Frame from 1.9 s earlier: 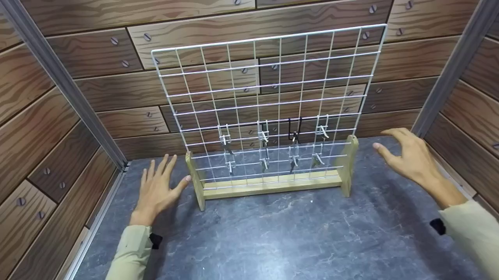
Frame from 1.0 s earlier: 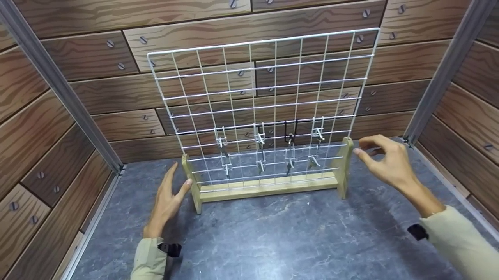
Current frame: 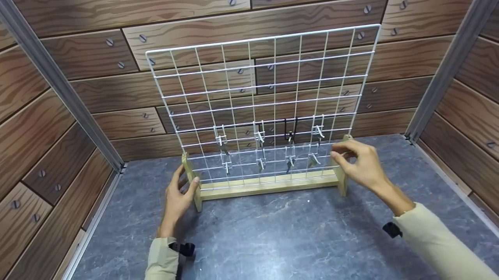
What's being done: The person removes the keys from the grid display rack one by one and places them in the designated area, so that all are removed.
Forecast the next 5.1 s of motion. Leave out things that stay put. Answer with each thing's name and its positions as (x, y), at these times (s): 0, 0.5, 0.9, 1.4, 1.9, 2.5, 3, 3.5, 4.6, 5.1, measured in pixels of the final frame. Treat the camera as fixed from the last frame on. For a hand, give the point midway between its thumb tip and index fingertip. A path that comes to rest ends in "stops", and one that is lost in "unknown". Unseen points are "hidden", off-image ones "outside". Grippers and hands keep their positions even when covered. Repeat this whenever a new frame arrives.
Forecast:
small silver key on a ring: (310, 161) (310, 161) (310, 161) (310, 161) (312, 160) (313, 161) (315, 164) (320, 166) (321, 175) (314, 179)
right hand: (337, 155) (330, 156) (325, 157) (323, 159) (322, 160) (322, 161) (324, 163) (327, 164) (330, 170) (323, 175)

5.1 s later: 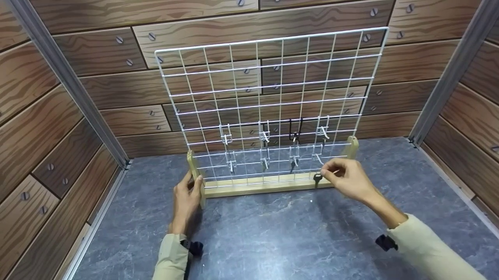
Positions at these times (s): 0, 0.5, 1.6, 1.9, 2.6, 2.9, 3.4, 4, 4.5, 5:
small silver key on a ring: (317, 180) (300, 187) (270, 203) (265, 206) (255, 214) (253, 216) (251, 220) stops
right hand: (326, 176) (309, 182) (279, 199) (274, 200) (265, 207) (263, 210) (262, 214) (262, 215) (263, 214) (266, 211)

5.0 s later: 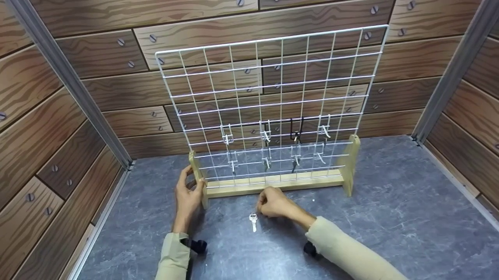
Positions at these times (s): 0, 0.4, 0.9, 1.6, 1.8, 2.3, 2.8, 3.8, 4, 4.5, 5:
right hand: (268, 211) (271, 205) (277, 199) (295, 183) (300, 178) (305, 169) stops

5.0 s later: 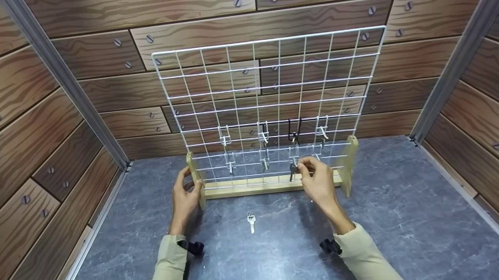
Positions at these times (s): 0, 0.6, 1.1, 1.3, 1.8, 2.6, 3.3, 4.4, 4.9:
small silver key on a ring: (292, 171) (293, 174) (294, 175) (293, 177) (285, 181) (266, 201) (261, 212) (260, 221) (260, 222)
right hand: (304, 168) (304, 169) (305, 170) (303, 171) (295, 177) (276, 195) (271, 204) (270, 214) (270, 214)

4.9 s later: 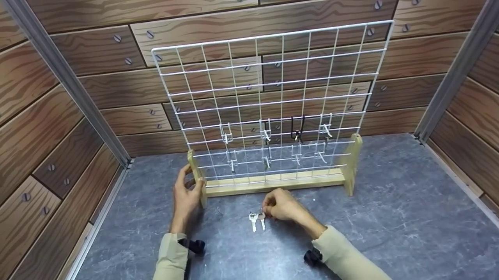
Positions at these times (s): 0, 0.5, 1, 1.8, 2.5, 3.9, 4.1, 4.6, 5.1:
right hand: (272, 212) (272, 213) (274, 206) (277, 188) (278, 171) (275, 163) stops

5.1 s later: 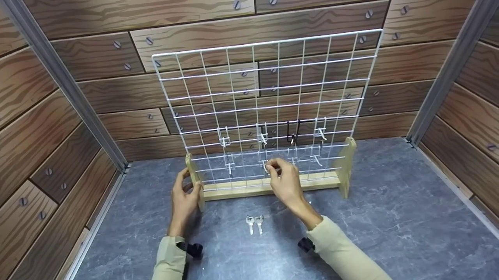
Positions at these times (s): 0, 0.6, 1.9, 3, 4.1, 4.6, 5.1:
small silver key on a ring: (267, 170) (268, 172) (265, 182) (269, 197) (270, 212) (269, 220) (269, 222)
right hand: (273, 169) (274, 172) (275, 177) (278, 190) (279, 204) (279, 212) (279, 216)

